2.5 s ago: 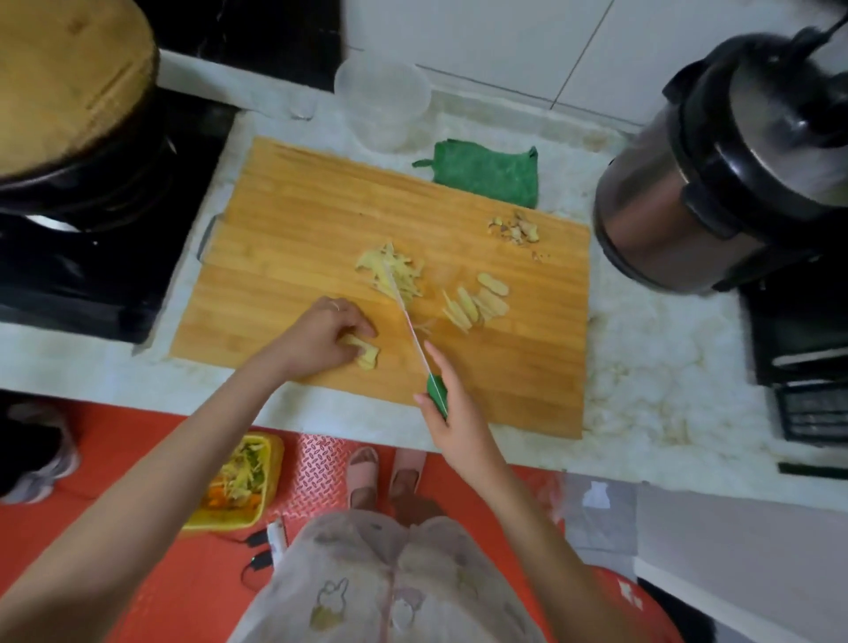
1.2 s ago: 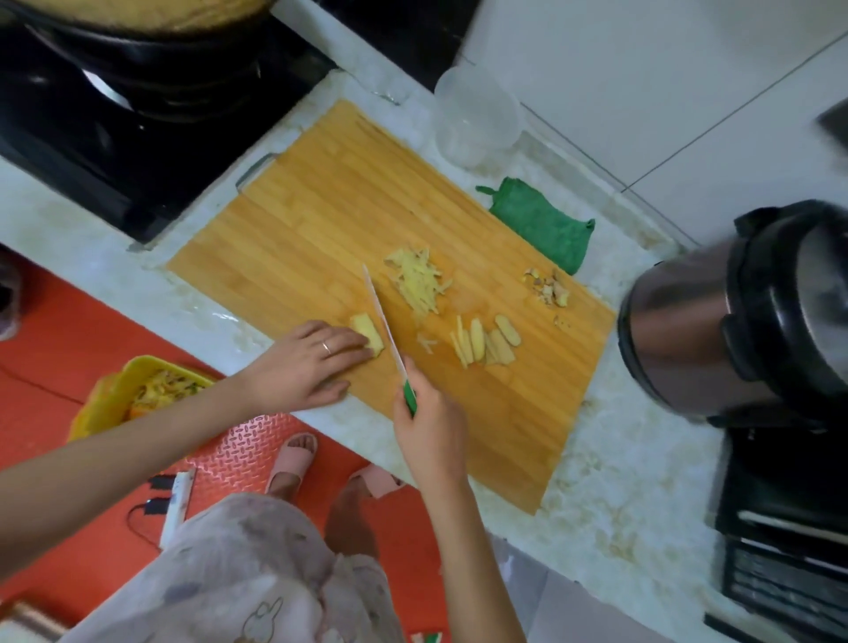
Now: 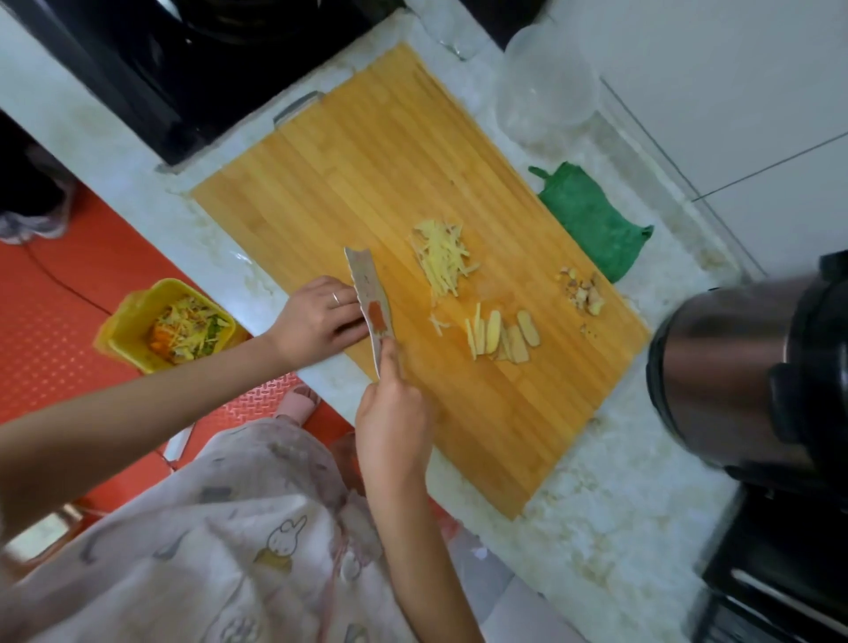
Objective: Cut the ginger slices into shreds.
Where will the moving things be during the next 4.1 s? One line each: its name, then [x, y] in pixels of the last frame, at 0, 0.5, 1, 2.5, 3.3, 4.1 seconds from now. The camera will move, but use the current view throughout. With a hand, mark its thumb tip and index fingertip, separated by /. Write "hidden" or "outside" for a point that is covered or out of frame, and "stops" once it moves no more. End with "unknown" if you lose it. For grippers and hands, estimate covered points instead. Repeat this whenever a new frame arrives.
green-handled kitchen knife: [375, 318] [367, 282] [371, 298] [378, 318] [414, 303] [373, 326]
right hand: [381, 375]/[391, 326] [391, 347]/[393, 297] [390, 357]/[394, 309] [399, 377]/[403, 327] [414, 350]/[405, 367] [390, 381]/[404, 331]

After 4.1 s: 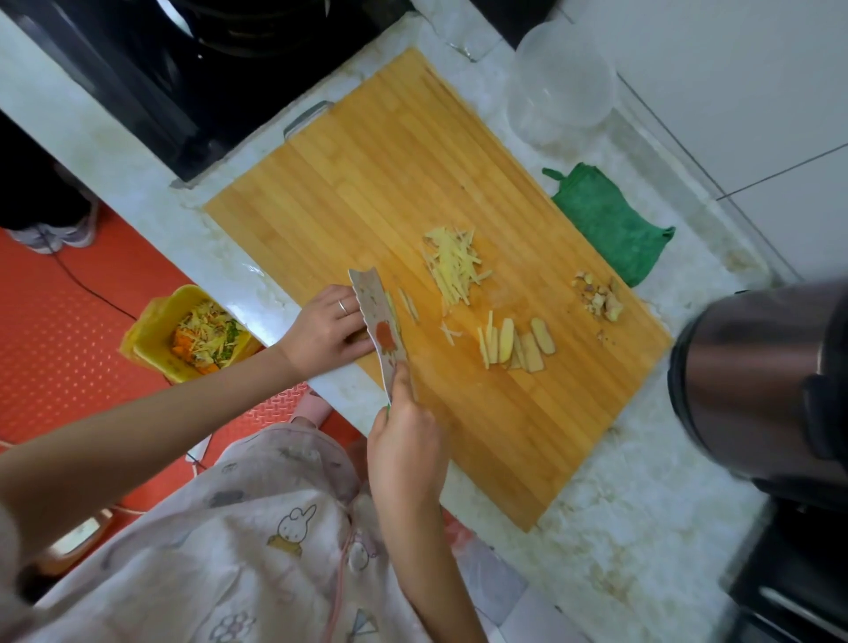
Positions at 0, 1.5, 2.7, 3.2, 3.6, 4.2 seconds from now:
green-handled kitchen knife: [383, 338] [377, 309] [377, 316] [379, 324] [373, 293] [379, 323]
right hand: [400, 394]/[414, 342] [400, 367]/[409, 318] [398, 372]/[408, 325] [401, 381]/[406, 336] [392, 355]/[396, 312] [400, 380]/[405, 334]

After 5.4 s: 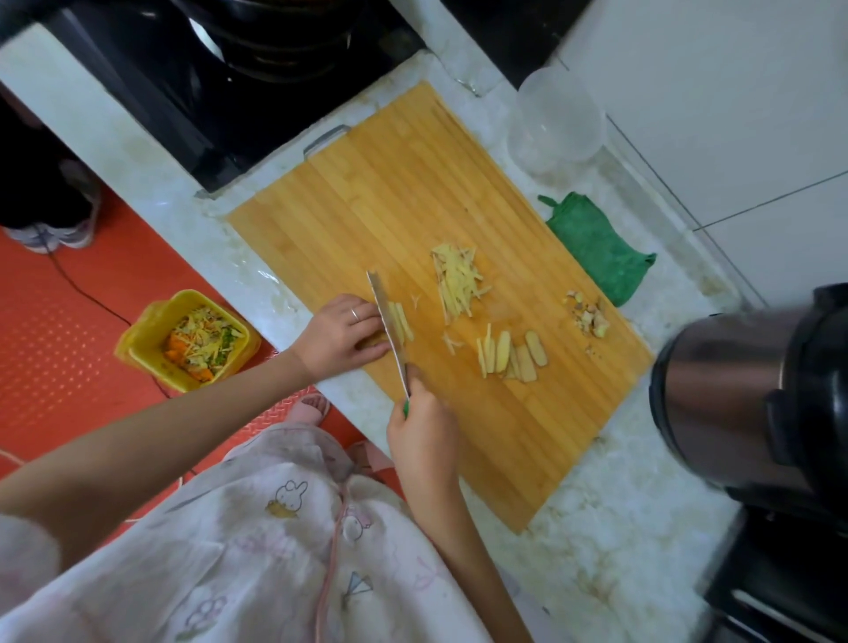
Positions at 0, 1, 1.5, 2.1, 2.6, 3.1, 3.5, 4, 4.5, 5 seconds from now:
green-handled kitchen knife: [391, 337] [388, 316] [391, 336] [442, 316] [393, 337] [389, 333] [387, 319] [389, 328] [388, 323] [457, 288]
right hand: [408, 392]/[411, 346] [404, 372]/[409, 333] [409, 389]/[413, 347] [442, 367]/[436, 371] [407, 389]/[413, 347] [404, 389]/[414, 346] [402, 374]/[408, 337] [404, 386]/[404, 349] [406, 376]/[412, 335] [459, 340]/[454, 342]

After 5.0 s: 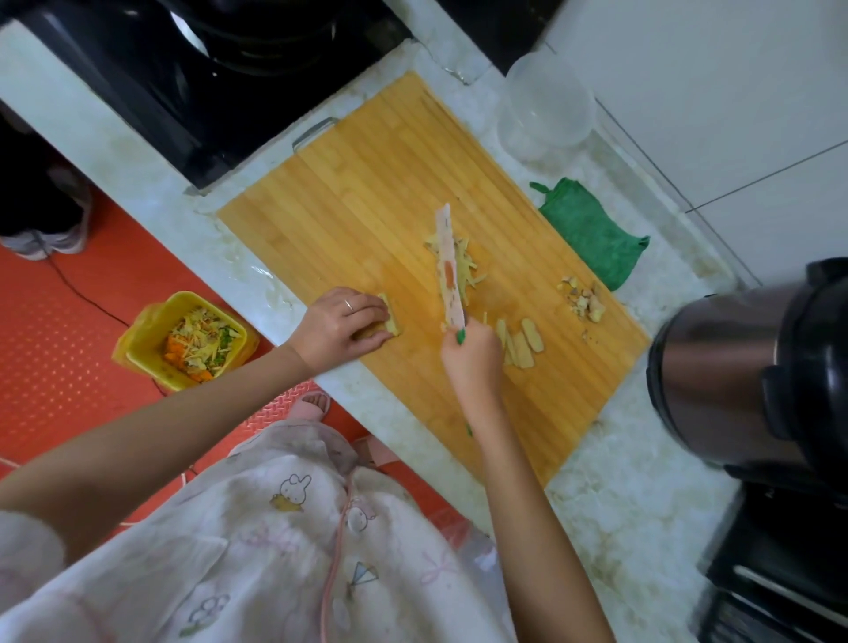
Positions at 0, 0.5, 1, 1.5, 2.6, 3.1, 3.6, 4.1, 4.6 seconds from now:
green-handled kitchen knife: [450, 276] [389, 325] [384, 323] [386, 325] [383, 318] [372, 282] [383, 321] [378, 310] [387, 323]
right hand: [454, 327]/[450, 331] [403, 375]/[406, 338] [401, 377]/[405, 338] [404, 380]/[405, 343] [405, 372]/[410, 333] [397, 337]/[397, 309] [405, 377]/[405, 345] [402, 361]/[407, 326] [404, 380]/[402, 349]

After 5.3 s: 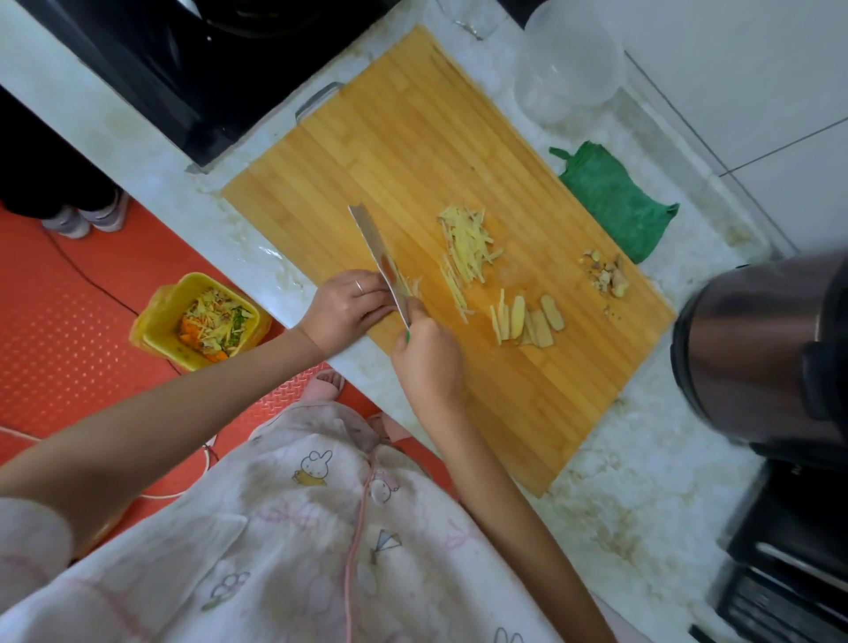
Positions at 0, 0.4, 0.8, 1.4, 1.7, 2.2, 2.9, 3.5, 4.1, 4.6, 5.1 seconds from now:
green-handled kitchen knife: [386, 268] [399, 303] [398, 303] [436, 291] [433, 297] [440, 303] [419, 312] [407, 310] [401, 305] [400, 302] [412, 259]
left hand: [396, 294]/[393, 293] [396, 295]/[393, 294] [394, 295]/[392, 295] [396, 299]/[395, 296] [394, 303]/[394, 300] [396, 307]/[391, 302] [400, 310]/[397, 300] [405, 309]/[402, 300] stops
right hand: [411, 327]/[409, 292] [423, 361]/[419, 322] [425, 359]/[424, 324] [445, 338]/[445, 356] [446, 335]/[451, 356] [453, 344]/[458, 360] [434, 356]/[429, 376] [427, 358]/[418, 349] [422, 360]/[416, 351] [421, 363]/[413, 352] [427, 307]/[429, 331]

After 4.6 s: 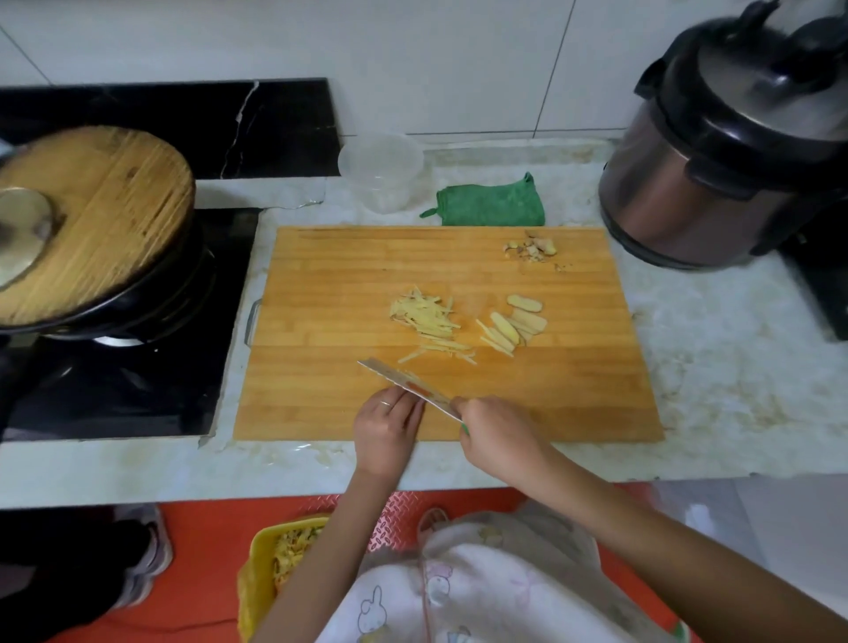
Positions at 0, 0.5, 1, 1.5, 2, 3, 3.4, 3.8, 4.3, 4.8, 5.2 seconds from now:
green-handled kitchen knife: [416, 391] [396, 355] [414, 388] [410, 390] [413, 385] [418, 381] [415, 383] [411, 377] [422, 338] [429, 349] [441, 366]
small stack of ginger slices: hidden [414, 386] [416, 392] hidden hidden [421, 390] [420, 389] [418, 388] [423, 373] [433, 373] [431, 380]
left hand: [415, 392]/[412, 389] [419, 392]/[417, 392] [415, 389]/[415, 391] [412, 392]/[413, 393] [415, 388]/[414, 390] [418, 391]/[419, 392] [417, 392]/[417, 393] [417, 392]/[417, 394] [420, 394]/[419, 396] [438, 397]/[422, 375] [427, 379]/[427, 383]
right hand: [470, 418]/[458, 416] [437, 376]/[453, 391] [461, 413]/[450, 413] [464, 418]/[451, 410] [462, 417]/[448, 413] [462, 406]/[461, 412] [461, 411]/[452, 411] [456, 410]/[463, 420] [455, 375]/[457, 380] [470, 375]/[467, 384] [484, 398]/[486, 408]

